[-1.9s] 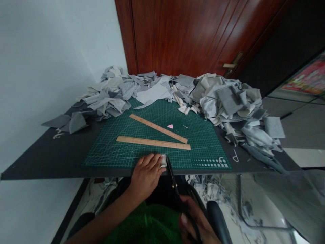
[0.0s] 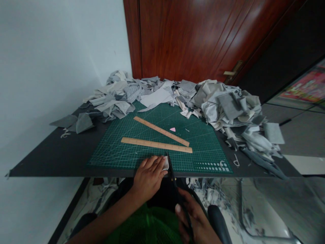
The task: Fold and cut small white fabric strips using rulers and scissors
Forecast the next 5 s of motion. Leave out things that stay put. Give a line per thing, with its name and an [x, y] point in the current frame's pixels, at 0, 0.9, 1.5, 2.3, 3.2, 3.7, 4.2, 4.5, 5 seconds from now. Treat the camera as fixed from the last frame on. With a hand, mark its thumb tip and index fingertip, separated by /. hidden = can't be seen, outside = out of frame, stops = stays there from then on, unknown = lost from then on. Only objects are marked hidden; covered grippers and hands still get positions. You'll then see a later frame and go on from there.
small white fabric piece: [166, 163] [163, 163] [167, 116] [162, 113] [168, 117] [164, 115] [165, 119] stops
black tailor scissors: [175, 187] [190, 141] [195, 125] [191, 122] [196, 121] stops
left hand: [164, 170]/[166, 159] [161, 169]/[162, 165] [167, 109]/[166, 119] [157, 107]/[160, 111] [161, 110]/[166, 113] [159, 108]/[164, 112] [168, 115]/[169, 114] [167, 113]/[169, 116] [170, 116]/[169, 118]

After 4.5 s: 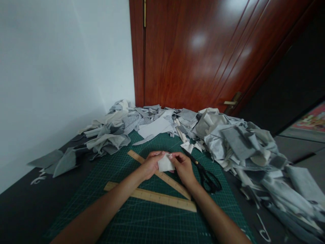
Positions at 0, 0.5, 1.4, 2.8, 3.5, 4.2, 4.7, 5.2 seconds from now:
small white fabric piece: [166, 163] [166, 161] [169, 165] [169, 159] stops
left hand: [166, 153]/[169, 155] [169, 156]/[170, 156] [172, 158]/[173, 160] [171, 159]/[174, 162] [173, 160]/[176, 159] [172, 159]/[175, 159] stops
right hand: [170, 156]/[169, 157] [172, 155]/[171, 157] [183, 149]/[185, 148] [174, 155]/[174, 158] [174, 157]/[173, 158] [175, 155]/[174, 157] [174, 156]/[176, 153] [174, 155]/[178, 150]

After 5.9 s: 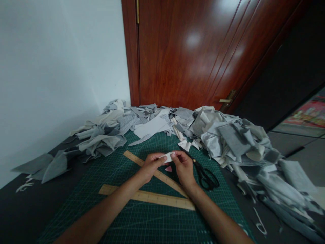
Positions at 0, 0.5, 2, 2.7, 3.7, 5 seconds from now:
left hand: [168, 158]/[171, 157] [170, 159]/[170, 160] [165, 154]/[163, 156] [163, 153]/[161, 154] [164, 154]/[162, 155] [170, 160]/[167, 159]
right hand: [172, 154]/[171, 154] [170, 156]/[168, 157] [166, 160]/[166, 157] [170, 162]/[164, 156] [168, 167]/[162, 166] [173, 157]/[168, 157]

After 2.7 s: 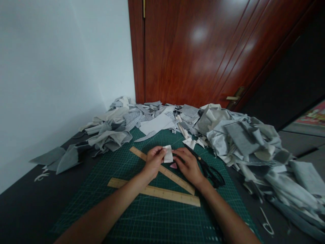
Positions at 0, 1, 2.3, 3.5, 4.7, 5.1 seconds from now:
left hand: [169, 149]/[167, 150] [170, 150]/[167, 152] [176, 156]/[173, 155] [176, 155]/[173, 152] [176, 158]/[174, 153] [177, 157]/[175, 154]
right hand: [175, 158]/[170, 152] [173, 163]/[167, 162] [178, 154]/[173, 153] [177, 154]/[175, 150] [177, 153]/[175, 155] [177, 154]/[174, 154]

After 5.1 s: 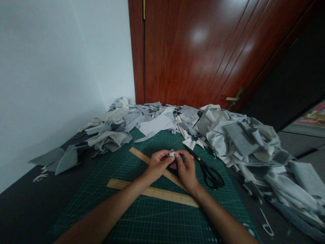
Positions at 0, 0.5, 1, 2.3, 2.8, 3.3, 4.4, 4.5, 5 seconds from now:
small white fabric piece: [172, 154] [172, 155] [173, 158] [172, 156] [172, 156] [168, 155] [168, 159] [168, 160] [170, 160]
left hand: [176, 158]/[174, 155] [177, 157]/[175, 158] [174, 156]/[172, 148] [176, 157]/[175, 157] [173, 154]/[174, 155] [168, 151]/[166, 154] [170, 153]/[165, 149] [170, 153]/[164, 147] [173, 155]/[168, 147]
right hand: [177, 154]/[174, 155] [174, 155]/[172, 155] [175, 154]/[172, 158] [176, 156]/[173, 157] [175, 157]/[171, 159] [171, 163]/[167, 164] [171, 160]/[168, 159] [176, 158]/[170, 154] [173, 160]/[168, 160]

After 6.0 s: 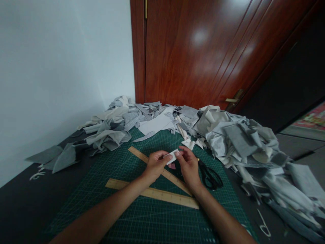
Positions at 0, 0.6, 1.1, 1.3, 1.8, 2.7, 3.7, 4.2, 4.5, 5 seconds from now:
right hand: [177, 153]/[177, 149] [177, 153]/[179, 156] [177, 152]/[179, 155] [178, 152]/[179, 154] [179, 151]/[182, 150] [171, 157]/[171, 157] [174, 160]/[169, 154] [176, 154]/[175, 152] [174, 154]/[173, 156] [175, 156]/[172, 158]

